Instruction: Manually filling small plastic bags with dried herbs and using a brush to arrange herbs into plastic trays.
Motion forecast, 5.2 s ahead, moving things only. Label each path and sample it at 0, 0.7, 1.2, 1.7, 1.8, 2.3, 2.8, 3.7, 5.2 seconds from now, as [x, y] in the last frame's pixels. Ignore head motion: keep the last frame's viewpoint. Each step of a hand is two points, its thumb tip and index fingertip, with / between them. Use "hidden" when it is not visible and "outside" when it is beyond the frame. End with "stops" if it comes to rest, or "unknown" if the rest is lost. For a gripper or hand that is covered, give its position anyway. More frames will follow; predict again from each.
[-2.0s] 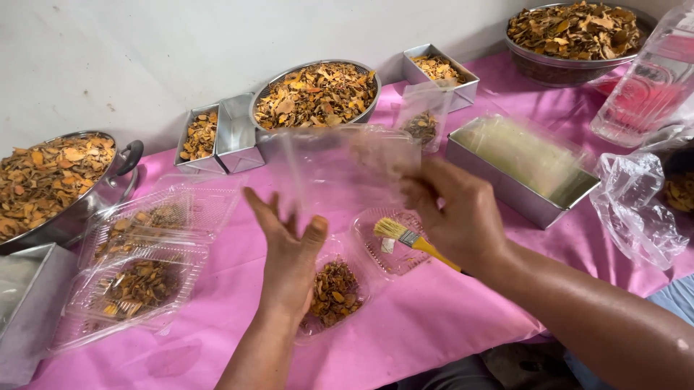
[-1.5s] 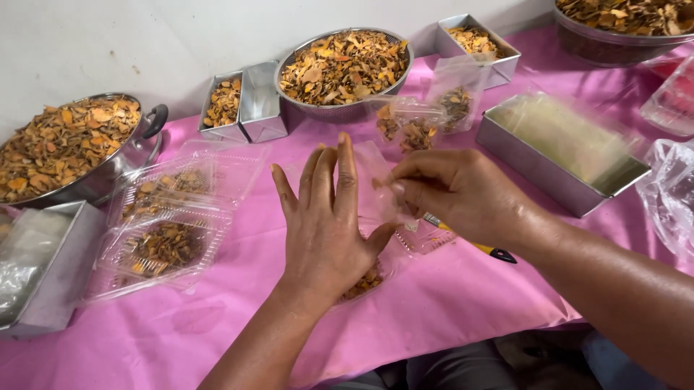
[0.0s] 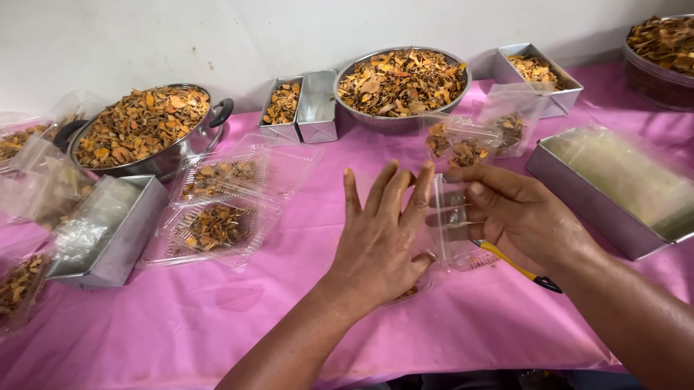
small clear zip bag: [439, 219] [454, 229] [456, 232] [418, 245] [395, 245] [251, 271] [242, 306] [270, 274] [347, 225]
left hand: [430, 262]/[428, 166] [454, 288]/[435, 166] [435, 270]/[453, 187] [422, 279]/[412, 184] [393, 268]/[389, 181] [336, 290]/[319, 213] [330, 318]/[306, 247] [356, 285]/[326, 213] [381, 250]/[329, 186]
right hand: [469, 194]/[446, 182] [477, 227]/[449, 207] [431, 243]/[438, 223] [436, 231]/[419, 214] [448, 232]/[432, 202] [425, 244]/[418, 242] [398, 293]/[350, 272] [391, 241]/[374, 234] [383, 195]/[366, 198]

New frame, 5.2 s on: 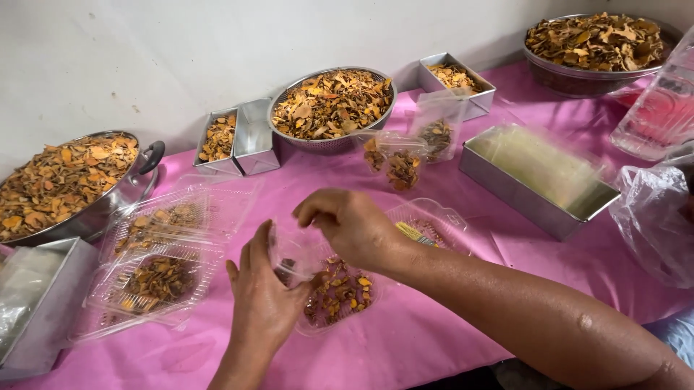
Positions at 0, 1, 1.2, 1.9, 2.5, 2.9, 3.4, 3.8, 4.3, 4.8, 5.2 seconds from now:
small clear zip bag: [291, 258] [267, 275] [268, 276] [264, 278] [288, 285] [288, 283] [189, 322] [270, 274] [264, 284] [277, 291] [286, 281]
left hand: [329, 277]/[266, 221] [299, 300]/[246, 237] [297, 305]/[245, 241] [297, 306]/[239, 244] [306, 315]/[265, 246] [314, 310]/[262, 246] [185, 371]/[181, 241] [302, 302]/[244, 235] [293, 314]/[245, 253] [296, 326]/[256, 256] [314, 317]/[259, 247]
right hand: [319, 223]/[302, 230] [340, 310]/[308, 296] [331, 301]/[310, 301] [334, 314]/[323, 314] [295, 276]/[297, 274] [301, 259]/[282, 250] [360, 302]/[326, 319] [358, 300]/[335, 316] [337, 313]/[314, 319] [338, 320]/[327, 324] [313, 256]/[307, 246]

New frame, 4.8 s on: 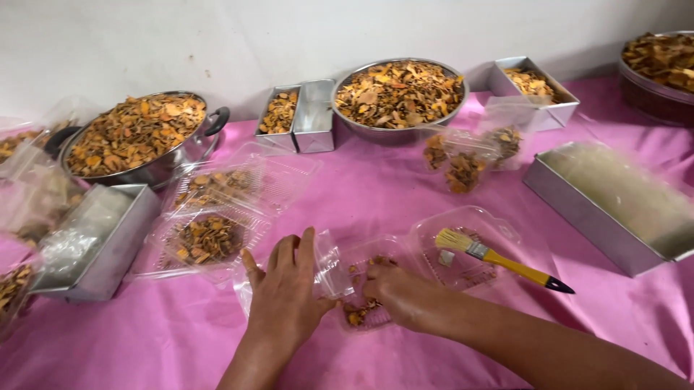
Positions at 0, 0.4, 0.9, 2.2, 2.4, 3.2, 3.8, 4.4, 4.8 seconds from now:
small clear zip bag: [323, 269] [335, 260] [346, 267] [328, 258] [331, 258] [258, 269] [265, 268] [273, 270] [276, 271]
left hand: [336, 306]/[310, 230] [356, 300]/[315, 223] [367, 293]/[324, 221] [352, 294]/[302, 221] [354, 292]/[303, 221] [320, 283]/[233, 214] [317, 267]/[219, 239] [323, 266]/[231, 241] [326, 265]/[235, 235]
right hand: [375, 308]/[364, 311] [368, 240]/[363, 230] [362, 249]/[339, 236] [381, 213]/[378, 222] [385, 209]/[378, 218] [383, 254]/[375, 252] [406, 270]/[375, 271] [396, 272]/[347, 261] [395, 283]/[373, 279]

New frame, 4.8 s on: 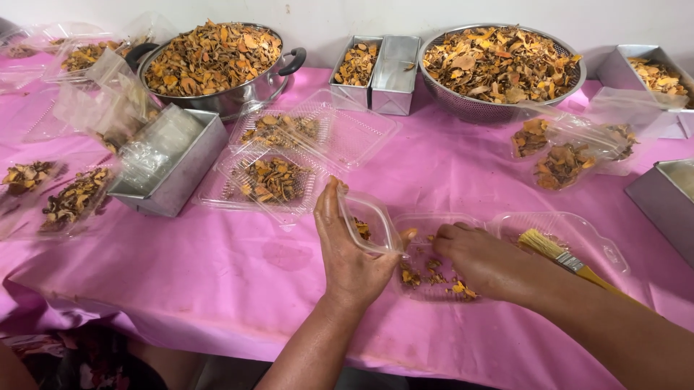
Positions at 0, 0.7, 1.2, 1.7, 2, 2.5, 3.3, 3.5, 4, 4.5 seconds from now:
small clear zip bag: [364, 224] [378, 223] [379, 224] [383, 227] [385, 225] [417, 231] [434, 230] [416, 224] [344, 230] [397, 232]
left hand: [415, 230]/[331, 177] [418, 233]/[346, 187] [421, 234]/[349, 188] [424, 239]/[354, 192] [422, 237]/[355, 188] [420, 270]/[394, 181] [461, 265]/[412, 177] [460, 259]/[400, 174] [328, 238]/[334, 159] [425, 269]/[386, 181]
right hand: [461, 265]/[436, 255] [422, 296]/[403, 285] [415, 297]/[409, 299] [491, 278]/[428, 282] [479, 280]/[424, 280] [464, 287]/[439, 283] [439, 227]/[432, 198] [447, 219]/[438, 191] [478, 259]/[466, 258] [470, 250]/[450, 248]

